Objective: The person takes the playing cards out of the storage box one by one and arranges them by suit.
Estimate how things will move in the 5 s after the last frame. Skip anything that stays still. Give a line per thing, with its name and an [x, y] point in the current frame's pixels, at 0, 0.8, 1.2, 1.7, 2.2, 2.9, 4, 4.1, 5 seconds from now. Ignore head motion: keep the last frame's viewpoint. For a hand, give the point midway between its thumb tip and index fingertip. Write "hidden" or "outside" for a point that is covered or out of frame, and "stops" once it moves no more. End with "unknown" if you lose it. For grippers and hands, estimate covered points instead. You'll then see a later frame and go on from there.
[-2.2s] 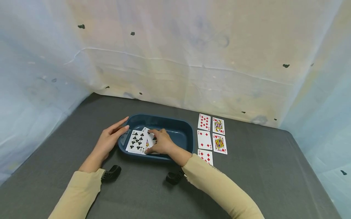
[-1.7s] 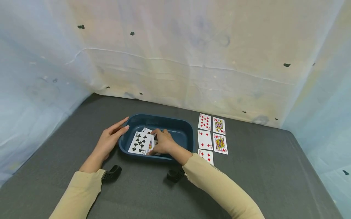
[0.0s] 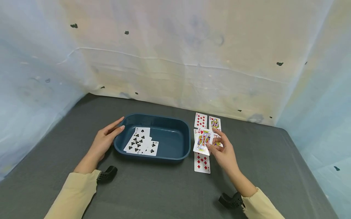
king of hearts card: [203, 141] [220, 161] [219, 164] stops
ten of clubs card: [137, 144] [137, 144] [137, 144] [137, 144] [137, 144] [137, 144] [137, 143] [136, 143] [157, 126]
right hand: [207, 138] [222, 156] [221, 160] [221, 158] [203, 138] [153, 123] [137, 143] [138, 144] [158, 128]

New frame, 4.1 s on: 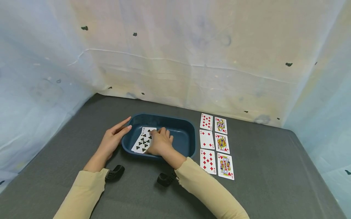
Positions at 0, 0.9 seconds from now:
ten of clubs card: [143, 143] [164, 126]
right hand: [144, 144] [164, 128]

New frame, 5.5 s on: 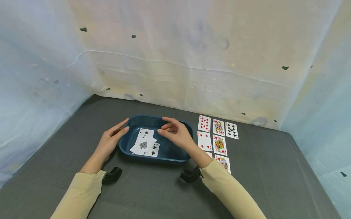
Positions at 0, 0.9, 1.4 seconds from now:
right hand: [158, 125] [152, 144] [155, 143]

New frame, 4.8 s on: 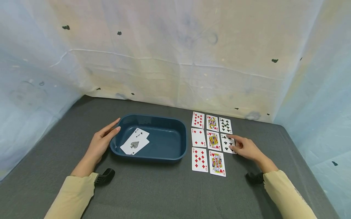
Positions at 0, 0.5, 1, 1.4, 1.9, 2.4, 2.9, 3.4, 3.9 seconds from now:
ace of spades card: [134, 145] [134, 145] [134, 145] [134, 145] [134, 145] [134, 145] [134, 145] [141, 145] [152, 146]
right hand: [227, 142] [223, 135] [202, 130] [178, 126] [150, 124] [131, 132] [130, 144] [138, 144] [152, 145]

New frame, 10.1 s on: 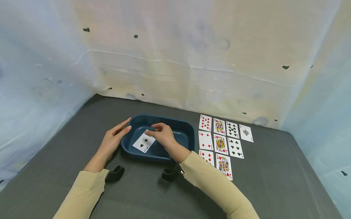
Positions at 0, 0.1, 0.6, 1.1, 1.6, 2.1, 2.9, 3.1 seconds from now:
right hand: [146, 130] [146, 131] [144, 139] [146, 143] [146, 144] [144, 147] [143, 144] [144, 143]

